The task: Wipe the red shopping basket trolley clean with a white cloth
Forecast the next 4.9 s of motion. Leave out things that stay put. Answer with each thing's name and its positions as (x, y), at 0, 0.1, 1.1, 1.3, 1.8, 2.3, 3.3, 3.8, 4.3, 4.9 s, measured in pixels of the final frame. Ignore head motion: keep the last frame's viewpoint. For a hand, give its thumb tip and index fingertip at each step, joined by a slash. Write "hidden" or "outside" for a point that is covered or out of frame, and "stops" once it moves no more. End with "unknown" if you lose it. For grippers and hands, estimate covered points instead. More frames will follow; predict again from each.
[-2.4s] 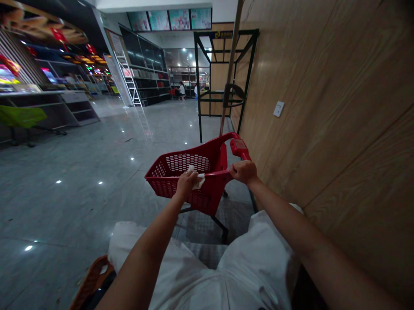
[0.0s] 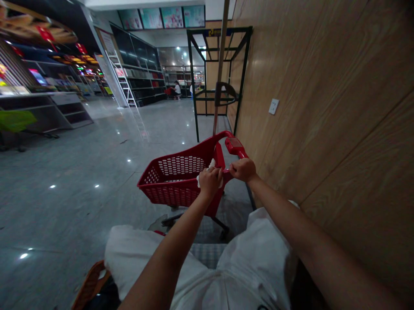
red shopping basket trolley: (191, 178) (191, 177) (191, 177) (191, 177) (191, 177) (195, 178) (193, 178) (194, 179) (197, 177) (199, 176)
white cloth: (209, 173) (207, 174) (213, 176) (216, 173) (213, 172) (192, 182) (211, 174) (201, 178) (192, 185) (191, 186)
left hand: (222, 170)/(220, 174) (217, 172)/(215, 175) (219, 169)/(217, 171) (224, 170)/(222, 171) (224, 168)/(221, 170) (194, 175)/(192, 180) (230, 177)/(225, 173) (208, 181)/(209, 177) (197, 184)/(196, 184) (198, 184)/(195, 185)
right hand: (230, 166)/(233, 170) (231, 166)/(234, 169) (229, 165)/(232, 169) (231, 166)/(233, 169) (231, 165)/(233, 169) (238, 164)/(241, 167) (238, 165)/(240, 169) (237, 165)/(239, 169) (243, 163)/(246, 166) (210, 182)/(212, 176)

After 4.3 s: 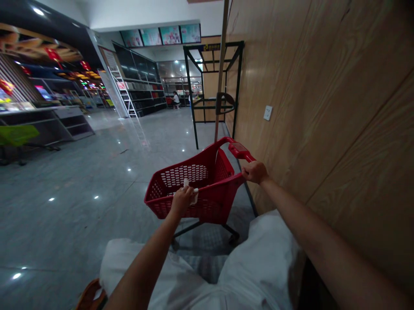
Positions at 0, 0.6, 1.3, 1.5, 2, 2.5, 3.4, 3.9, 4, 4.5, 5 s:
white cloth: (191, 193) (190, 194) (193, 196) (195, 196) (202, 195) (203, 200) (201, 199) (199, 196) (204, 195) (192, 199) (191, 201)
left hand: (197, 192)/(195, 192) (197, 192)/(194, 193) (201, 193)/(198, 194) (201, 196)/(199, 196) (206, 193)/(209, 188) (203, 196)/(203, 193) (205, 193)/(204, 195) (206, 197)/(205, 193) (211, 194)/(210, 192) (201, 197)/(198, 197) (197, 201)/(195, 198)
right hand: (241, 169)/(245, 172) (209, 190)/(211, 184) (211, 190)/(217, 186) (212, 190)/(218, 187) (213, 189)/(218, 187) (212, 193)/(218, 189) stops

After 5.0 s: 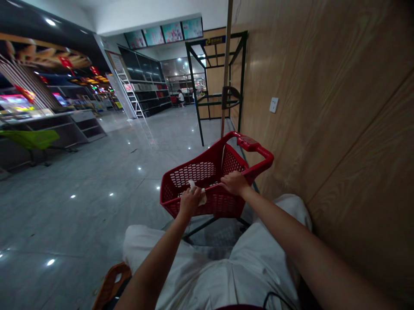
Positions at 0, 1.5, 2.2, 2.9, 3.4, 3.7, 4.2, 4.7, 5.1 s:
red shopping basket trolley: (208, 180) (209, 176) (219, 173) (221, 172) (221, 170) stops
white cloth: (197, 194) (178, 198) (205, 201) (205, 198) (203, 198) (207, 200) (211, 201) (212, 201) (205, 198)
left hand: (203, 193)/(201, 191) (182, 200)/(186, 197) (203, 202)/(207, 201) (215, 195)/(215, 187) (219, 205)/(218, 199) (211, 200)/(207, 200) (215, 196)/(213, 197) (219, 196)/(216, 199) (208, 192)/(209, 191)
right hand: (220, 184)/(225, 183) (217, 187)/(212, 179) (230, 194)/(223, 193) (214, 204)/(215, 202) (213, 206)/(218, 204) (220, 206)/(220, 202) (220, 200)/(220, 196) (223, 198)/(225, 200) (223, 198)/(225, 201)

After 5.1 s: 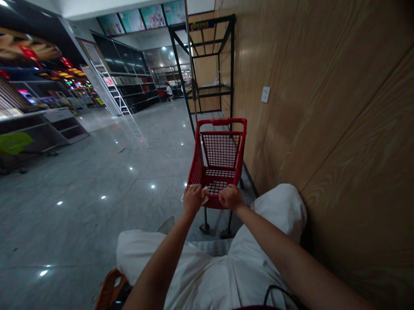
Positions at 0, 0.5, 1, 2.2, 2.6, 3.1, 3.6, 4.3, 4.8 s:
red shopping basket trolley: (217, 164) (217, 165) (213, 165) (210, 166) (211, 166) (211, 166) (209, 166) (206, 164) (201, 165)
white cloth: (200, 195) (204, 195) (210, 196) (209, 196) (203, 200) (210, 201) (214, 200) (213, 198) (198, 198)
left hand: (203, 190)/(204, 188) (208, 191)/(208, 188) (218, 191)/(217, 194) (218, 193)/(219, 187) (205, 192)/(203, 197) (211, 193)/(208, 197) (216, 193)/(214, 196) (216, 189)/(213, 191) (204, 189)/(201, 191)
right hand: (219, 194)/(221, 197) (225, 192)/(227, 195) (224, 191)/(226, 193) (219, 192)/(220, 194) (222, 192)/(222, 195) (221, 193)/(222, 195) (219, 191)/(220, 194) (219, 186)/(221, 189) (213, 185)/(215, 188)

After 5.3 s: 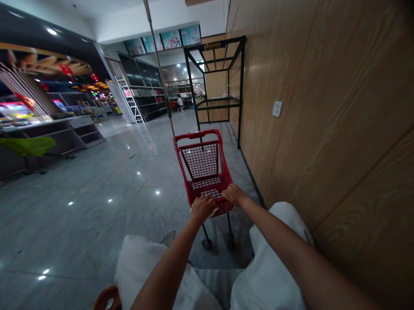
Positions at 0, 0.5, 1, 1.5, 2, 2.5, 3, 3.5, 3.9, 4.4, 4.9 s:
red shopping basket trolley: (204, 174) (203, 166) (202, 161) (203, 160) (201, 162) (199, 162) (198, 161) (199, 160) (201, 160) (202, 161) (202, 164)
white cloth: (208, 211) (208, 199) (212, 188) (210, 193) (208, 192) (203, 194) (202, 192) (195, 192) (206, 191) (209, 193) (206, 194)
left hand: (217, 207)/(215, 202) (215, 195)/(212, 193) (215, 183)/(213, 182) (214, 188)/(211, 187) (212, 188)/(209, 186) (206, 190)/(202, 188) (205, 188)/(202, 187) (196, 189)/(195, 187) (207, 189)/(206, 186) (210, 191)/(208, 186) (214, 190)/(211, 190)
right hand: (222, 194)/(225, 198) (217, 187)/(221, 189) (213, 184)/(214, 186) (212, 184)/(214, 186) (210, 185)/(213, 186) (206, 186)/(209, 187) (205, 185)/(208, 186) (207, 185)/(210, 185) (210, 185)/(212, 186) (211, 187)/(213, 188) (213, 188)/(215, 190)

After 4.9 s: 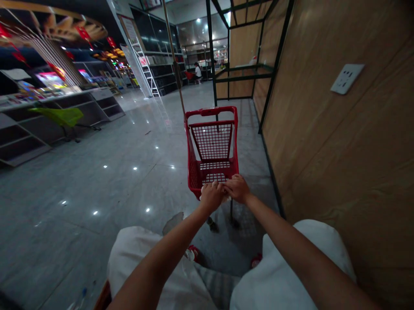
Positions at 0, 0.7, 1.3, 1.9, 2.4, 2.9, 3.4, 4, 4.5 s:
red shopping basket trolley: (213, 156) (212, 172) (215, 177) (214, 177) (217, 180) (221, 177) (222, 185) (205, 182) (192, 185)
white cloth: (215, 194) (220, 216) (220, 232) (213, 230) (203, 228) (214, 220) (225, 239) (210, 206) (210, 217)
left hand: (224, 190)/(221, 188) (223, 215)/(221, 209) (221, 225)/(221, 219) (216, 226)/(214, 222) (205, 228)/(208, 220) (233, 219)/(232, 215) (233, 234)/(232, 227) (212, 198)/(211, 197) (216, 205)/(215, 205)
right hand: (224, 188)/(226, 190) (224, 204)/(226, 208) (232, 214)/(234, 218) (228, 212)/(229, 216) (239, 214)/(240, 219) (239, 211)/(236, 213) (247, 225)/(250, 234) (218, 218)/(221, 208) (222, 216)/(217, 203)

